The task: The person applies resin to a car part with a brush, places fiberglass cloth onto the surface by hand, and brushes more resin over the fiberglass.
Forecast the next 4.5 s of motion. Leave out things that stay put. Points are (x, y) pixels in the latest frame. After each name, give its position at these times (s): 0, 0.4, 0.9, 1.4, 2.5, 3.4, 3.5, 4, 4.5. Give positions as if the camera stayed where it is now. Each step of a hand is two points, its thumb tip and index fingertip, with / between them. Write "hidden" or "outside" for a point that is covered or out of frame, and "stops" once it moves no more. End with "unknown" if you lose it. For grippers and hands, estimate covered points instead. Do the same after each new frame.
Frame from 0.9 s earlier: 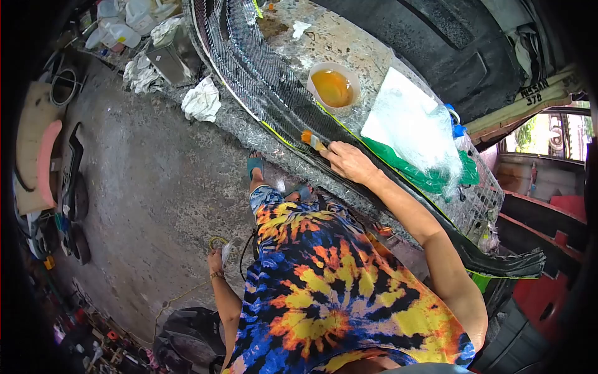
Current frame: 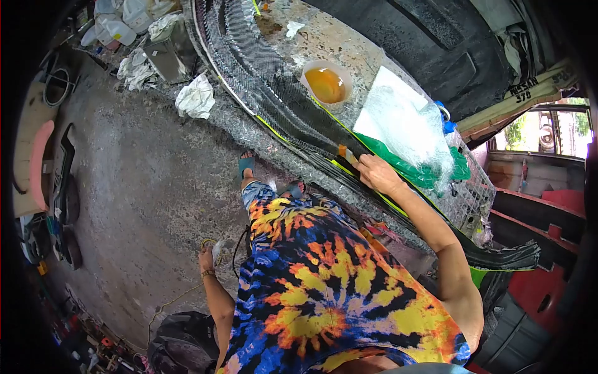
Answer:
paintbrush with wooden handle: (348, 154) (326, 132) (280, 94) (276, 99) (334, 84) (277, 104) (261, 97) (221, 55) (332, 69)
small white piece of fiberglass: (219, 250) (219, 253) (190, 222) (173, 186) (161, 190) (162, 169) (164, 173) (169, 192) (161, 182)
left hand: (209, 246)/(211, 252) (211, 246)/(211, 248) (183, 216)/(185, 218) (168, 177)/(170, 181) (154, 181)/(157, 183) (158, 161)/(160, 164) (160, 165)/(162, 168) (162, 187)/(167, 187) (153, 174)/(157, 177)
right hand: (363, 175)/(356, 165) (324, 133)/(330, 133) (278, 93)/(281, 94) (277, 106)/(276, 104) (334, 83)/(335, 83) (285, 108)/(287, 101) (263, 103)/(268, 100) (217, 55)/(224, 57) (339, 67)/(339, 68)

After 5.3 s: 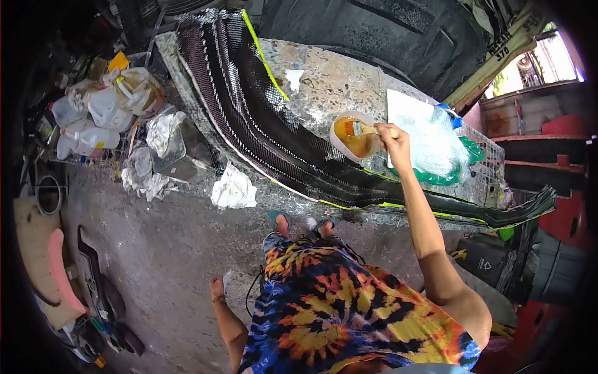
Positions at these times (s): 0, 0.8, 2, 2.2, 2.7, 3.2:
paintbrush with wooden handle: (366, 129) (380, 146) (297, 146) (313, 158) (374, 133) (359, 120)
small white piece of fiberglass: (227, 280) (222, 263) (224, 268) (228, 273) (222, 269) (227, 278)
left hand: (218, 273)/(220, 275) (214, 257)/(216, 258) (215, 262)/(218, 265) (218, 268)/(219, 269) (213, 262)/(215, 263) (218, 275)/(220, 275)
right hand: (378, 128)/(374, 131) (391, 151)/(386, 147) (319, 169)/(308, 159) (337, 183)/(326, 171) (382, 138)/(379, 132) (373, 127)/(369, 124)

